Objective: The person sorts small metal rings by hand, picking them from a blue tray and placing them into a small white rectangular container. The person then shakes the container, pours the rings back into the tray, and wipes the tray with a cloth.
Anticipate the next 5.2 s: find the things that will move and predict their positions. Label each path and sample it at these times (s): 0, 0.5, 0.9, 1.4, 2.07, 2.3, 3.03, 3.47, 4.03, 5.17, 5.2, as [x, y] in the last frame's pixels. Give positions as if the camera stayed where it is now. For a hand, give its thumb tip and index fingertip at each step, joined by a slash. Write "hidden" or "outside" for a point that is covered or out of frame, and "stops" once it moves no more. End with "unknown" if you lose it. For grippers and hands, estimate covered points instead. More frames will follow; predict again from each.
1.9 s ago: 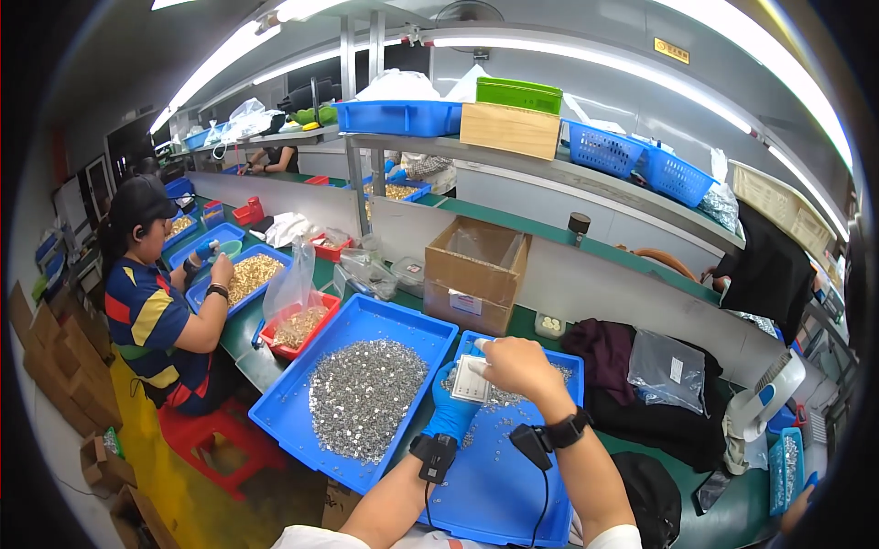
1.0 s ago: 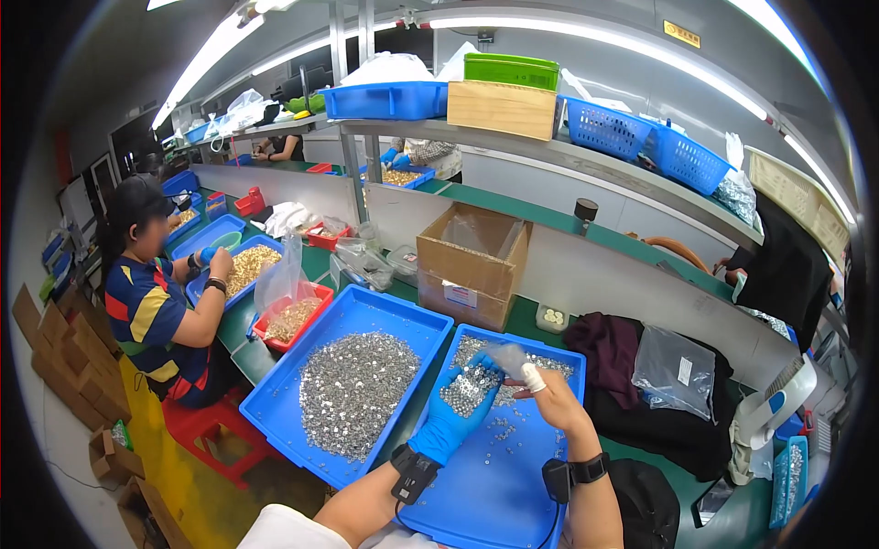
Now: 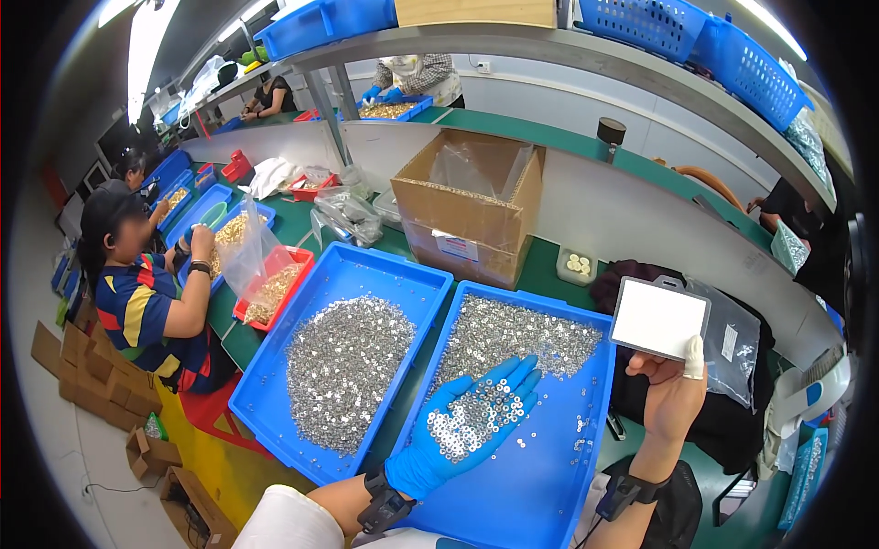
white rectangular plastic container: [659, 320] [665, 319] [665, 318] [664, 317] [658, 315] [661, 320] [623, 307] [603, 305] [611, 371] [631, 504] [631, 503]
blue plastic tray with metal rings: [512, 409] [512, 409] [512, 409] [512, 409] [512, 409] [512, 409] [512, 409] [512, 409] [512, 409] [512, 445] [512, 444]
handful of small silver rings: [474, 417] [475, 419] [475, 419] [472, 419] [459, 389] [381, 345] hidden hidden hidden hidden hidden
left hand: [472, 375]/[517, 357] [475, 376]/[522, 360] [476, 378]/[524, 360] [476, 376]/[522, 358] [453, 362]/[487, 338] [365, 324]/[387, 301] [473, 387]/[479, 367] [528, 383]/[536, 364] [417, 492]/[426, 457] [421, 548]/[433, 536] [423, 548]/[434, 536]
right hand: [702, 338]/[662, 326] [706, 339]/[666, 327] [707, 337]/[666, 327] [707, 336]/[666, 328] [703, 334]/[660, 332] [704, 337]/[658, 335] [646, 328]/[641, 306] [631, 326]/[635, 308] [634, 350]/[621, 341] [610, 463]/[615, 475] [611, 461]/[615, 474]

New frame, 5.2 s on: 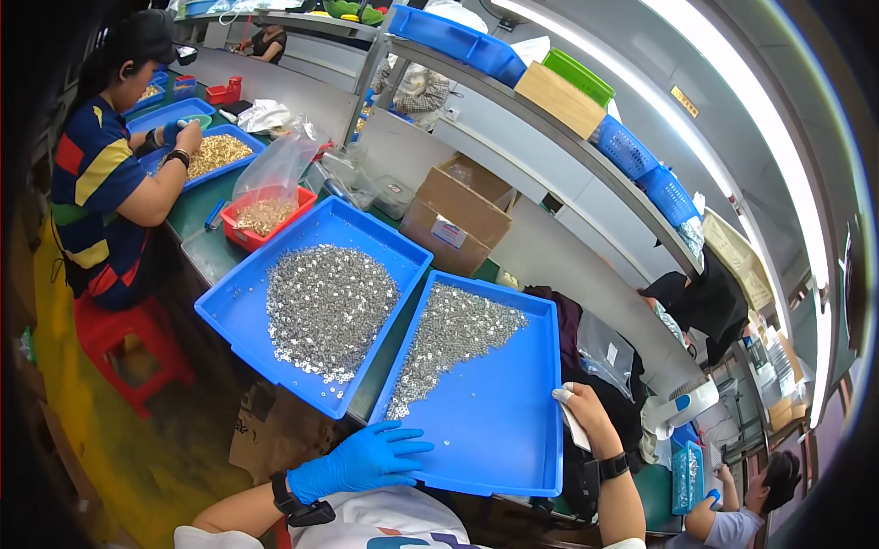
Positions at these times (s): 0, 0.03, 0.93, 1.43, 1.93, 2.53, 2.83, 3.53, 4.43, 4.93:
white rectangular plastic container: [575, 423] [575, 422] [567, 434] [568, 431] [560, 428] [554, 415] [553, 433] [488, 365] [530, 350] [510, 322]
blue plastic tray with metal rings: [477, 384] [476, 384] [476, 388] [477, 381] [474, 379] [466, 370] [465, 380] [443, 387] [455, 390] [455, 390]
left hand: [410, 481]/[421, 465] [411, 480]/[422, 465] [440, 477]/[443, 461] [458, 464]/[467, 448] [437, 469]/[442, 456] [395, 467]/[396, 455] [403, 482]/[402, 471] [390, 482]/[397, 470] [492, 307]/[504, 310] [501, 316]/[502, 318]
right hand: [556, 392]/[560, 403] [556, 392]/[560, 402] [551, 406]/[551, 417] [557, 396]/[553, 405] [547, 399]/[542, 407] [541, 391]/[543, 400] [539, 404]/[541, 411] [494, 336]/[497, 342] [535, 369]/[531, 355] [520, 339]/[514, 333]

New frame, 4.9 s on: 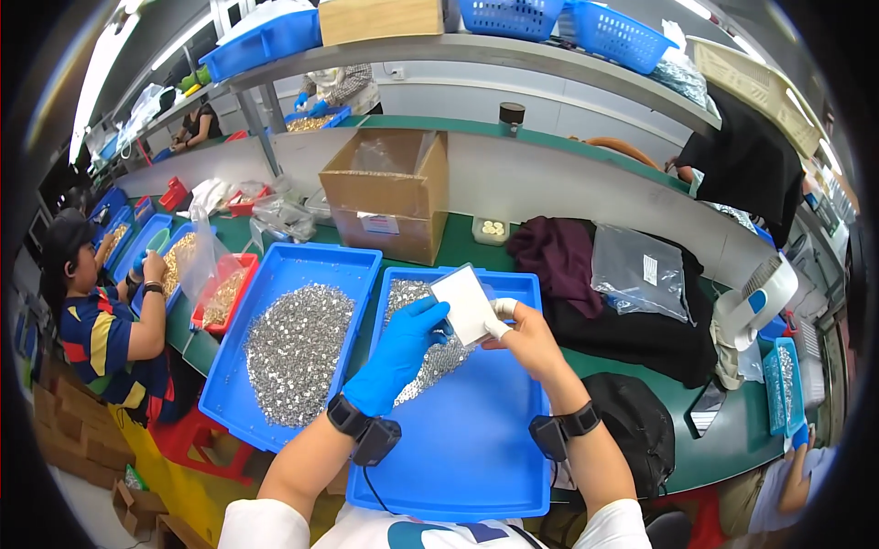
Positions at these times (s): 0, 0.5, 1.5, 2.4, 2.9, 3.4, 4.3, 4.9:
white rectangular plastic container: [467, 305] [518, 249] [445, 324] [436, 337] stops
left hand: [445, 306]/[456, 303] [493, 239]/[501, 245] [424, 321]/[428, 304] [406, 314]/[416, 307] [411, 319]/[413, 306] [405, 315]/[426, 311] [405, 323]/[434, 315] [406, 323]/[434, 315]
right hand: [487, 320]/[482, 312] [521, 255]/[516, 252] [456, 328]/[454, 329] [455, 336]/[449, 338] [452, 338]/[446, 339] [448, 341]/[442, 340] [414, 384]/[416, 329] unknown

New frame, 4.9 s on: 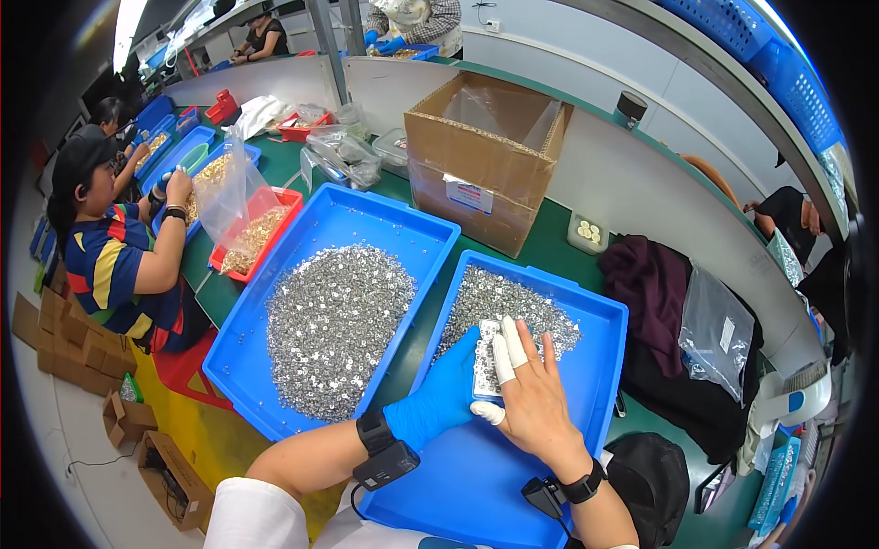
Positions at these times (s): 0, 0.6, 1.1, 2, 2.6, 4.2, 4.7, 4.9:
scoop of small silver rings: [492, 361] [503, 342] [494, 356] [493, 359] stops

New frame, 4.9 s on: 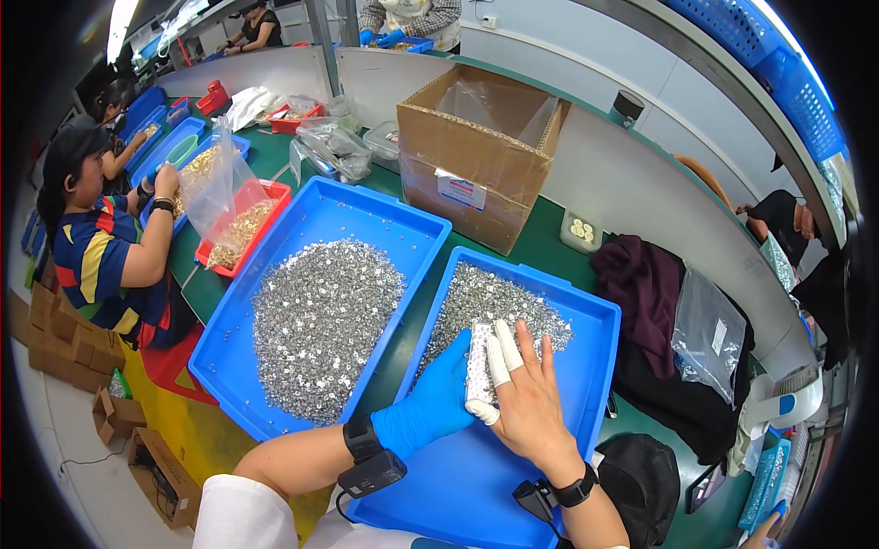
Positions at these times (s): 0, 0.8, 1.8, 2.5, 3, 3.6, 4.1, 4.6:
white rectangular plastic container: [490, 362] [486, 357] [482, 348] [490, 353] [486, 347] [489, 353] [491, 351] [475, 338]
scoop of small silver rings: [482, 364] [485, 359] [479, 349] [492, 339] [486, 348] [489, 354] [491, 353] [475, 340]

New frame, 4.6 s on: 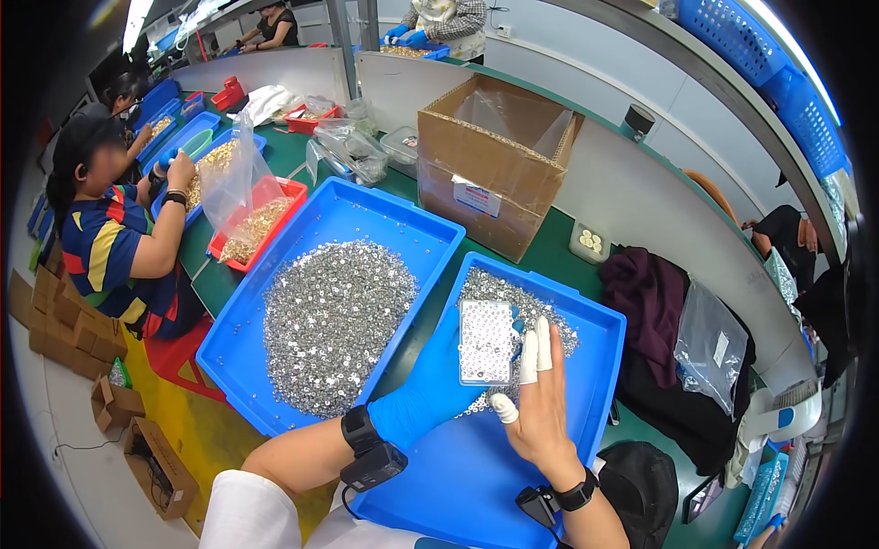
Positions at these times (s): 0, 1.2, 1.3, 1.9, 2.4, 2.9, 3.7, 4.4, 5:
white rectangular plastic container: [486, 342] [490, 349] [490, 348] [494, 355] [501, 365] [500, 367] [510, 389] [499, 362] [490, 347]
scoop of small silver rings: [486, 343] [490, 350] [490, 350] [494, 357] [501, 367] [499, 367] [510, 389] [498, 360] [490, 348]
left hand: [461, 309]/[505, 307] [467, 316]/[507, 312] [468, 316]/[507, 312] [469, 322]/[512, 317] [475, 331]/[517, 330] [474, 332]/[517, 329] [499, 346]/[529, 359] [466, 319]/[517, 325] [461, 308]/[511, 312]

